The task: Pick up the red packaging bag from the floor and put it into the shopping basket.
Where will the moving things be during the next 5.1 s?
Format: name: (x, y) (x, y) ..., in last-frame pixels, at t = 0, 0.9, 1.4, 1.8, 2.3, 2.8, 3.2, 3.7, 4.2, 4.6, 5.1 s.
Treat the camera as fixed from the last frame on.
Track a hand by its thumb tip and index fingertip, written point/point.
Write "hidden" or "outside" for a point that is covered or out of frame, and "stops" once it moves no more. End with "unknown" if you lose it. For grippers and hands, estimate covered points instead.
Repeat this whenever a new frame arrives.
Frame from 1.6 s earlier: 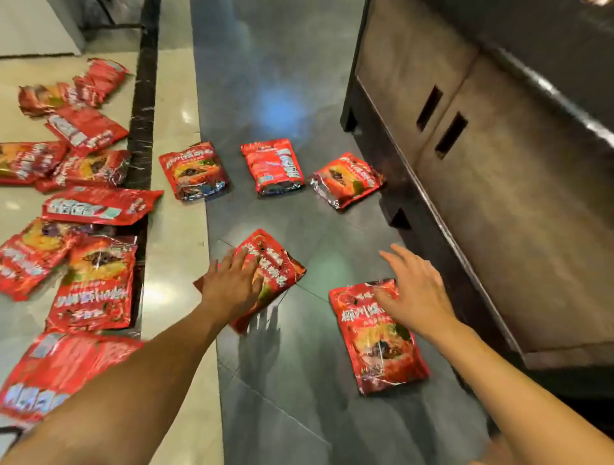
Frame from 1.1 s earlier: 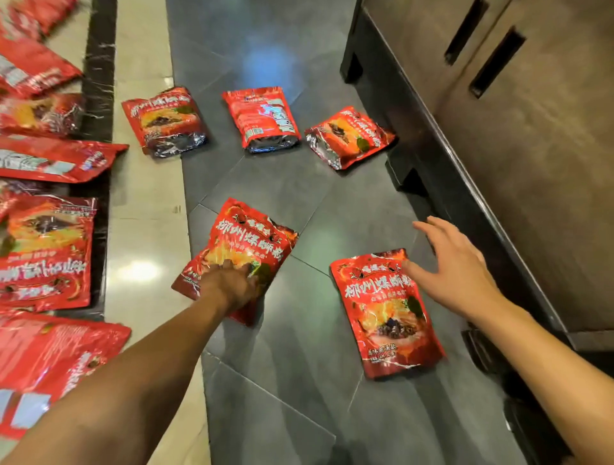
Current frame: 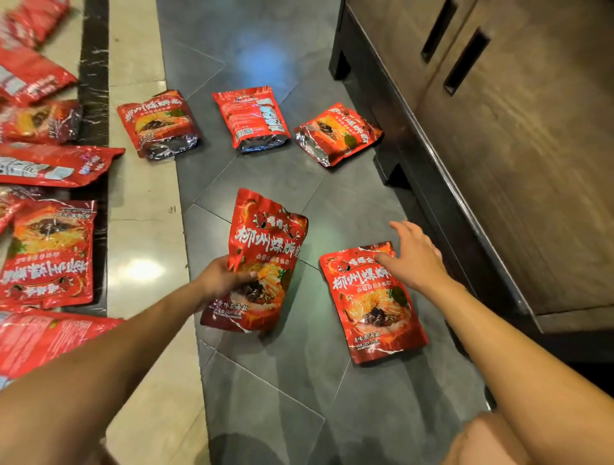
red noodle bag: (257, 264) (221, 192) (227, 189) (227, 182) outside hidden hidden hidden hidden hidden hidden
red noodle bag: (372, 302) (372, 302) (355, 290) (357, 234) outside hidden hidden hidden hidden hidden hidden
left hand: (258, 272)/(253, 266) (228, 213)/(221, 204) (232, 210)/(224, 199) (232, 195)/(223, 187) outside unknown
right hand: (374, 254)/(391, 223) (374, 300)/(396, 293) (355, 289)/(363, 285) (358, 230)/(366, 226) outside unknown

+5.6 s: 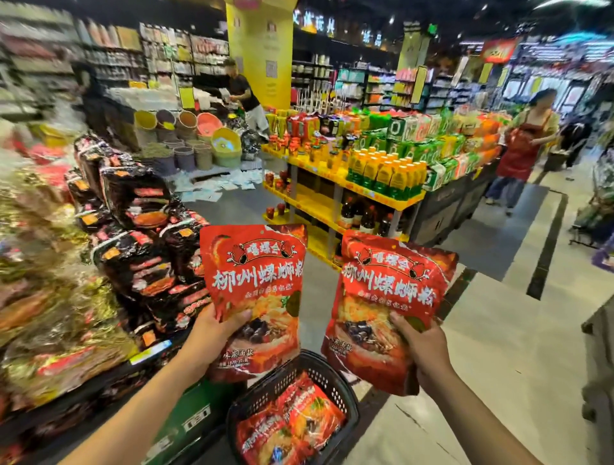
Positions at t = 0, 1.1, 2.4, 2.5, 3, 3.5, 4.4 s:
red noodle bag: (254, 299) (259, 382) (272, 444) (273, 439) (272, 453) stops
red noodle bag: (386, 311) (327, 329) (313, 421) stops
left hand: (256, 305)/(249, 298) (269, 382)/(259, 384) (274, 442)/(245, 432) (277, 431)/(263, 414) (286, 434)/(273, 423) (286, 439)/(273, 427) (269, 369)/(255, 366)
right hand: (388, 313)/(400, 309) (331, 321)/(333, 319) (309, 402)/(316, 385) (305, 403)/(306, 379) (302, 425)/(295, 406) (303, 430)/(295, 409) (281, 358)/(274, 344)

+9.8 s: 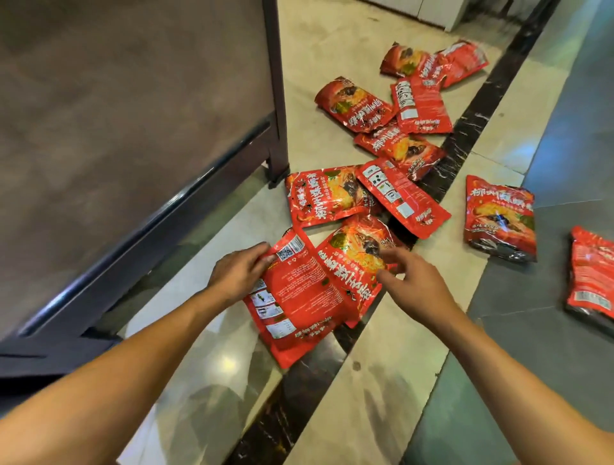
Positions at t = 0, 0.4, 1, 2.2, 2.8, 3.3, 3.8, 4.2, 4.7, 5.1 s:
red noodle bag: (296, 297) (325, 236) (332, 256) (317, 237) (234, 200) (230, 199) (249, 194) (252, 206) (258, 210) (248, 223)
red noodle bag: (357, 261) (357, 261) hidden hidden (348, 267) (349, 255) (393, 256) (343, 264) (348, 262) (350, 264)
left hand: (275, 254)/(270, 260) (310, 248)/(317, 244) (282, 216)/(273, 221) (299, 244)/(297, 230) (232, 210)/(224, 197) (225, 206)/(220, 189) (242, 200)/(236, 183) (242, 214)/(240, 190) (248, 218)/(245, 196) (242, 231)/(241, 213)
right hand: (374, 266)/(379, 255) (383, 221)/(331, 266) (351, 259)/(360, 237) (348, 251)/(354, 233) (354, 288)/(373, 289) (353, 274)/(365, 270) (397, 218)/(395, 210) (320, 238)/(321, 225) (424, 214)/(411, 235) (349, 306)/(373, 275)

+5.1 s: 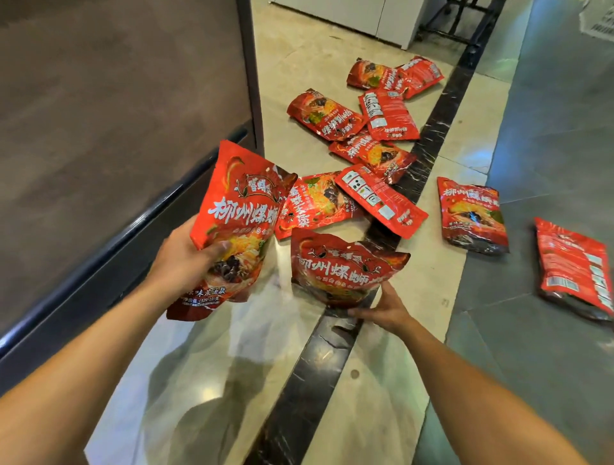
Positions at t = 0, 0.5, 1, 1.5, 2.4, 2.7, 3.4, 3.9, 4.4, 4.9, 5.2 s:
red noodle bag: (234, 232) (213, 228) outside hidden hidden hidden hidden hidden hidden hidden hidden
red noodle bag: (342, 268) (354, 233) outside hidden hidden hidden hidden hidden hidden hidden hidden
left hand: (229, 240)/(228, 222) (207, 236)/(200, 217) outside unknown
right hand: (345, 311)/(364, 279) (338, 260)/(354, 255) (469, 23)/outside unknown

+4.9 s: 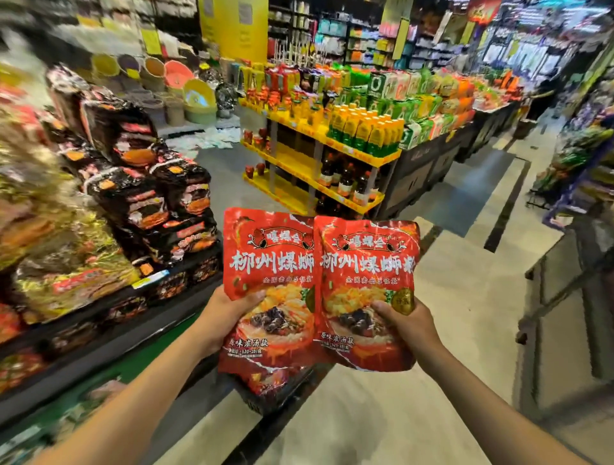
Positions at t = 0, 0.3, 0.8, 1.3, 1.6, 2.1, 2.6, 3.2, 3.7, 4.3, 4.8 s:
red noodle bag: (271, 291) (250, 281) (259, 315) (260, 349) (262, 358) (261, 359) (262, 366) (262, 366) (262, 366) hidden hidden
red noodle bag: (366, 292) (320, 266) (297, 292) (293, 328) (295, 337) (295, 335) (296, 340) (296, 340) (296, 340) hidden hidden
left hand: (265, 296)/(262, 284) (247, 285)/(243, 279) (259, 310)/(252, 312) (260, 348)/(256, 344) (262, 349)/(254, 356) (274, 349)/(263, 341) (273, 357)/(261, 349) (265, 349)/(256, 344) (221, 312)/(210, 306) outside unknown
right hand: (371, 300)/(384, 293) (323, 266)/(332, 263) (299, 282)/(305, 283) (296, 324)/(297, 320) (292, 329)/(298, 329) (283, 344)/(278, 330) (286, 350)/(280, 335) (281, 340)/(276, 328) (242, 293)/(233, 281) (45, 257)/(23, 216) unknown

